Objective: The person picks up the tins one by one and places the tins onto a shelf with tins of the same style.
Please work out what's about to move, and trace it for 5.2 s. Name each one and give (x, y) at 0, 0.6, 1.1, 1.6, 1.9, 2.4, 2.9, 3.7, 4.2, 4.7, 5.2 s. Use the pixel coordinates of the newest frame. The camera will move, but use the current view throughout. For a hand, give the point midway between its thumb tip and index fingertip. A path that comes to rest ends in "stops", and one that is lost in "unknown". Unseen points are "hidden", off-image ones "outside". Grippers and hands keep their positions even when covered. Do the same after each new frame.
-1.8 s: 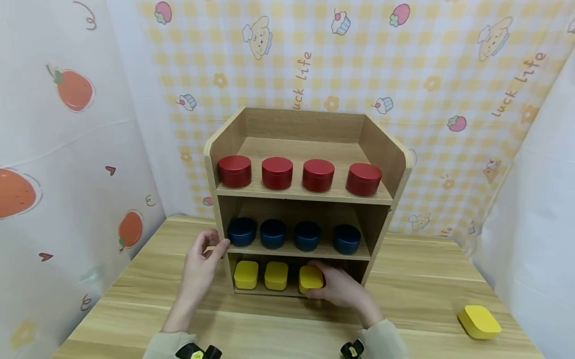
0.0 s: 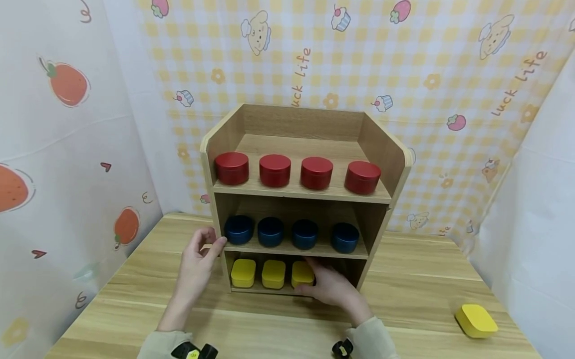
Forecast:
yellow square tin: (475, 321) (475, 321) (475, 321) (475, 321) (475, 321) (475, 321) (475, 321) (476, 321) (471, 321) (455, 312) (431, 306)
right hand: (296, 272) (308, 280) (322, 297) (360, 317) (390, 311) (446, 299) (480, 316) (474, 321) (468, 323) (454, 313) (429, 309)

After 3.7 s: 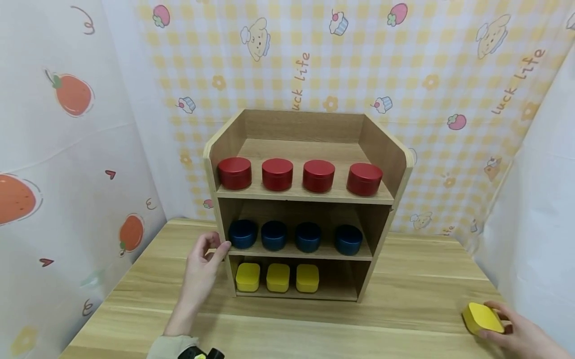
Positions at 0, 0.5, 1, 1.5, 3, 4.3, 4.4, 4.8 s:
yellow square tin: (482, 320) (478, 320) (462, 311) (437, 306) (361, 305) (339, 281) stops
right hand: (481, 321) (475, 323) (461, 313) (435, 309) (359, 308) (339, 288) stops

